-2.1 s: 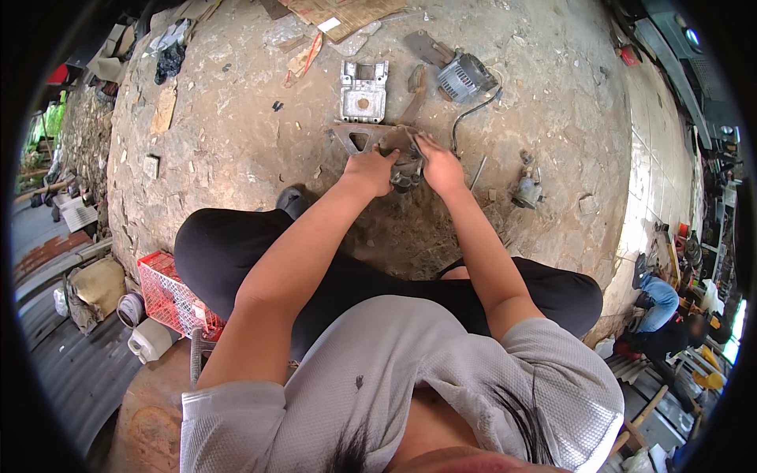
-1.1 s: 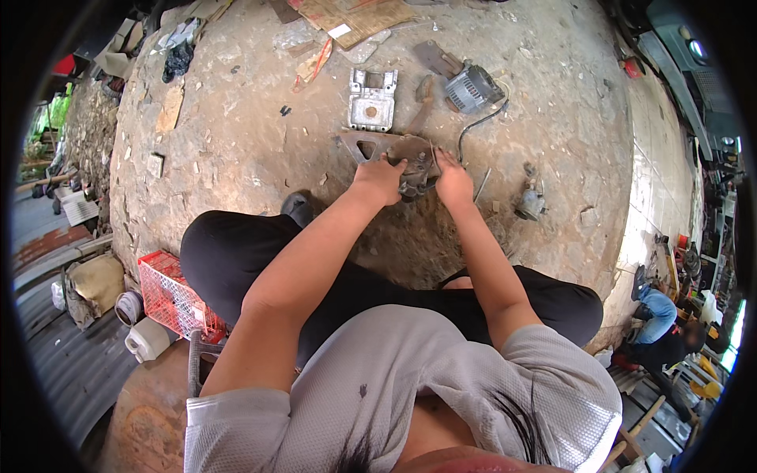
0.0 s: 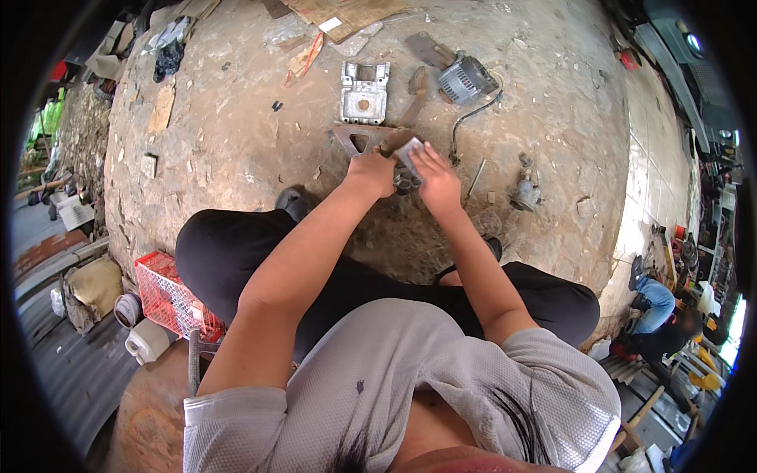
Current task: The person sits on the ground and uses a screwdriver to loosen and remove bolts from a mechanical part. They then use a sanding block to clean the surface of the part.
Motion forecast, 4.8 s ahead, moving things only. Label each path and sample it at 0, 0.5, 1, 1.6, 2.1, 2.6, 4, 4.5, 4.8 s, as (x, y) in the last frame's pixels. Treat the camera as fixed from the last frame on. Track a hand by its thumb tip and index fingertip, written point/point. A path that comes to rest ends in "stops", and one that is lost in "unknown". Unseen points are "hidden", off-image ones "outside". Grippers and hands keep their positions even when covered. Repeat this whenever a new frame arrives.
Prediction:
reddish sandpaper piece: (409, 154) (424, 154) (396, 154) (402, 142) (391, 144) (356, 143) (445, 124) (448, 121) (428, 130)
left hand: (393, 191)/(394, 151) (390, 191)/(387, 150) (377, 228)/(369, 211) (385, 229)/(383, 218) (387, 230)/(387, 225) (393, 231)/(394, 226) (414, 190)/(413, 179) (399, 192)/(400, 153) (399, 192)/(400, 153)
right hand: (430, 172)/(414, 153) (444, 172)/(433, 152) (412, 174)/(393, 156) (419, 167)/(396, 150) (414, 155)/(390, 135) (376, 140)/(358, 135) (456, 138)/(436, 126) (451, 142)/(434, 124) (443, 147)/(429, 131)

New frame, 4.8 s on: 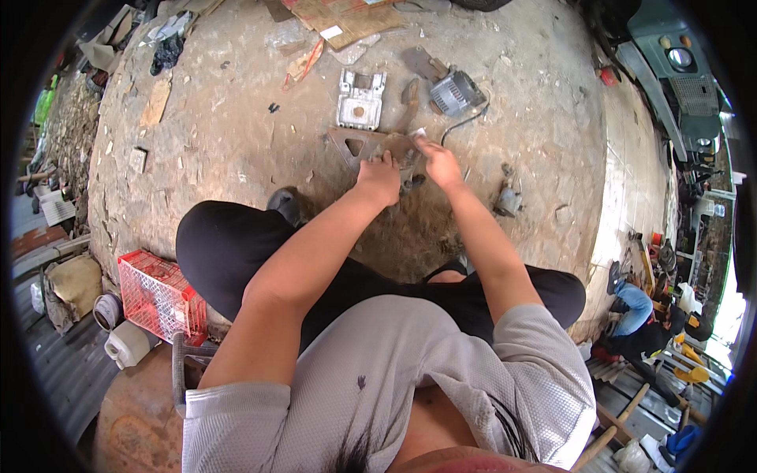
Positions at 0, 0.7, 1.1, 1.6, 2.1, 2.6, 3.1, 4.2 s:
reddish sandpaper piece: (418, 137) (433, 142) (416, 176) (414, 192) (434, 202) stops
thin silver metal rod tool: (462, 181) (462, 181) (462, 181) (462, 181) (462, 181) (464, 180) (465, 182) (458, 162)
left hand: (390, 195)/(391, 159) (390, 194)/(386, 157) (380, 182)/(389, 157) (370, 181)/(383, 155) (368, 184)/(378, 154) stops
right hand: (431, 154)/(417, 138) (438, 161)/(434, 139) (418, 183)/(410, 173) (415, 188)/(407, 179) (447, 191)/(449, 187) (449, 185)/(452, 187) (450, 185)/(453, 189) (447, 159)/(445, 158)

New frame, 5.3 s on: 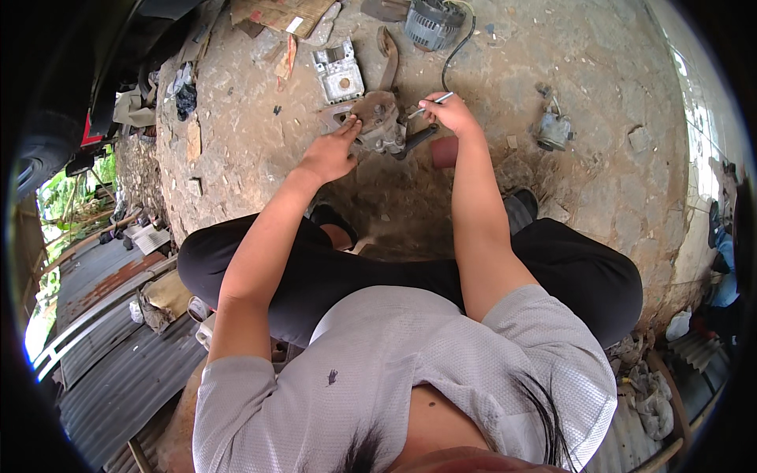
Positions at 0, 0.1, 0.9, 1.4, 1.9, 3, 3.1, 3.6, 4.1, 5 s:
right hand: (420, 101)/(422, 106) (425, 98)/(427, 103) (430, 96)/(426, 102) (428, 89)/(423, 101) (417, 88)/(420, 98) (428, 93)/(426, 102) (433, 91)/(433, 99) (440, 94)/(436, 102) (430, 94)/(433, 102) (417, 102)/(419, 107)

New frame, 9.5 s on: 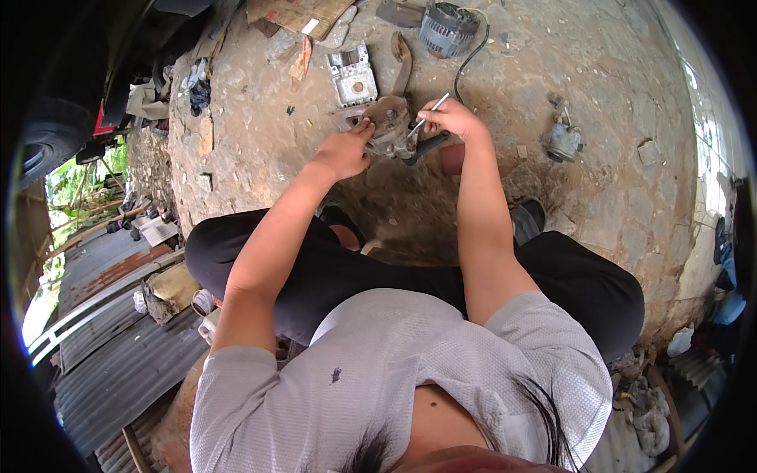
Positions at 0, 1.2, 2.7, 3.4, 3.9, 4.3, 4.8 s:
thin silver metal rod tool: (429, 115) (452, 116) (459, 108) (437, 115) (421, 116) (456, 108) (427, 112)
right hand: (418, 114)/(418, 120) (442, 115)/(448, 118) (446, 106)/(453, 108) (429, 113)/(433, 116) (409, 119)/(413, 122) (444, 104)/(450, 105) (416, 110)/(419, 116)

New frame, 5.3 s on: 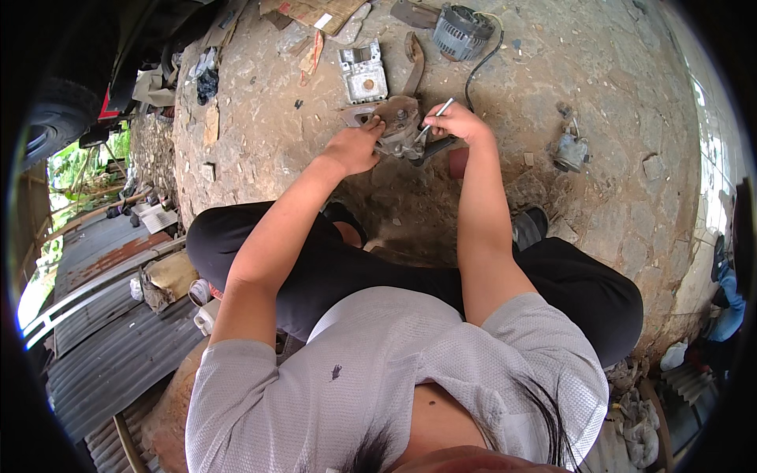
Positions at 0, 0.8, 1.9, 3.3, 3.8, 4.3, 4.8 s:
thin silver metal rod tool: (434, 119) (456, 115) (436, 173) (468, 159) (480, 159) (477, 154) (472, 146)
left hand: (371, 156)/(380, 122) (369, 162)/(383, 124) (394, 119)/(400, 114) (392, 119)/(403, 116) (394, 117)/(401, 115) (392, 120)/(402, 118) (381, 121)/(405, 118)
right hand: (423, 120)/(425, 125) (442, 115)/(447, 118) (433, 175)/(428, 166) (460, 158)/(463, 156) (475, 151)/(477, 149) (480, 148)/(478, 145) (474, 142)/(476, 141)

